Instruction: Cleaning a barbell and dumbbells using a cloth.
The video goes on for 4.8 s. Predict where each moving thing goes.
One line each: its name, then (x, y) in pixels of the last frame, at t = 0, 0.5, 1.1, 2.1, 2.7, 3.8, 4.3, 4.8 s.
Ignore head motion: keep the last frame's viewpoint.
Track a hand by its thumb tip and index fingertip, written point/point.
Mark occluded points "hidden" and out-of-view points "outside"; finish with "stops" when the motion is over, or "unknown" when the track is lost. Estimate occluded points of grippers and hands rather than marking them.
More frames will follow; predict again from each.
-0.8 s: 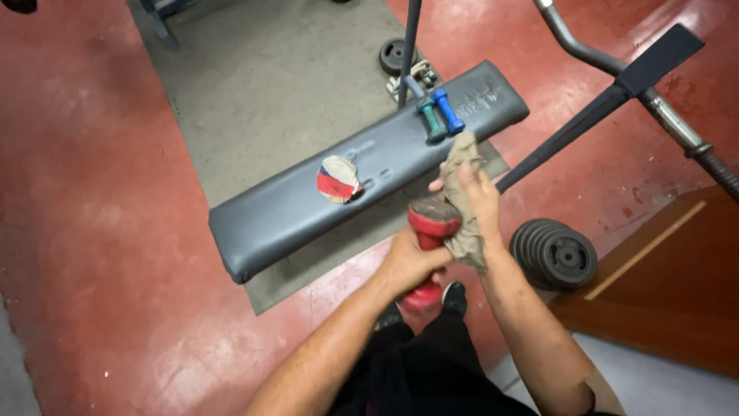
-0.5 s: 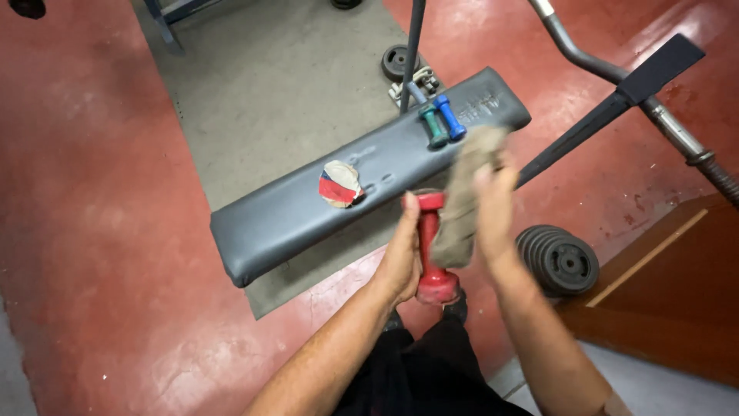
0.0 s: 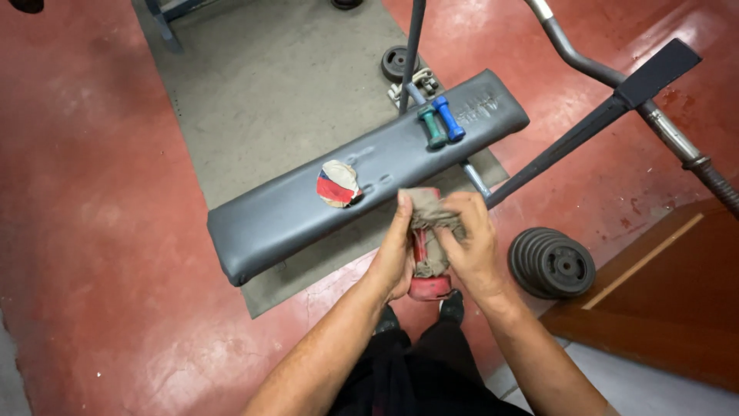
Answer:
red dumbbell: (427, 247) (413, 234) (406, 234) (409, 236) (384, 227) (396, 237) (396, 198) (406, 169)
beige cleaning cloth: (433, 225) (449, 245) (447, 259) (435, 263) (432, 248) (412, 226) (411, 206) (415, 168)
left hand: (399, 199)/(438, 198) (424, 203)/(424, 211) (399, 188)/(406, 204) (370, 188)/(418, 204) (341, 196)/(373, 204) (361, 200)/(397, 189) (386, 164)/(402, 168) (409, 148)/(407, 149)
right hand: (438, 225)/(439, 206) (445, 247)/(439, 211) (448, 242)/(439, 233) (435, 261)/(426, 231) (446, 234)/(437, 221) (396, 225)/(406, 195) (392, 203)/(408, 171) (404, 171)/(415, 153)

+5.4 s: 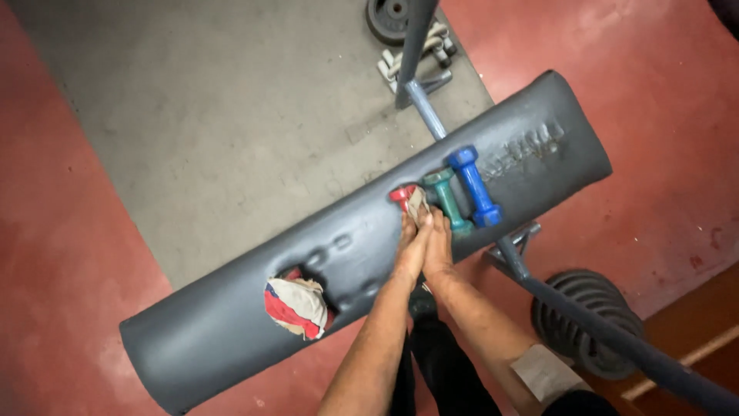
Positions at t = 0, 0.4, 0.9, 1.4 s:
beige cleaning cloth: (418, 208) (408, 210) (308, 254) (288, 284)
red, white and blue cloth: (297, 305) (297, 305) (262, 314) (212, 357)
left hand: (428, 215)/(409, 207) (362, 255)/(337, 250) (339, 275)/(324, 261) (281, 325)/(234, 360)
right hand: (420, 212)/(423, 205) (411, 231)/(410, 204) (324, 273)/(308, 249) (290, 312)/(287, 277)

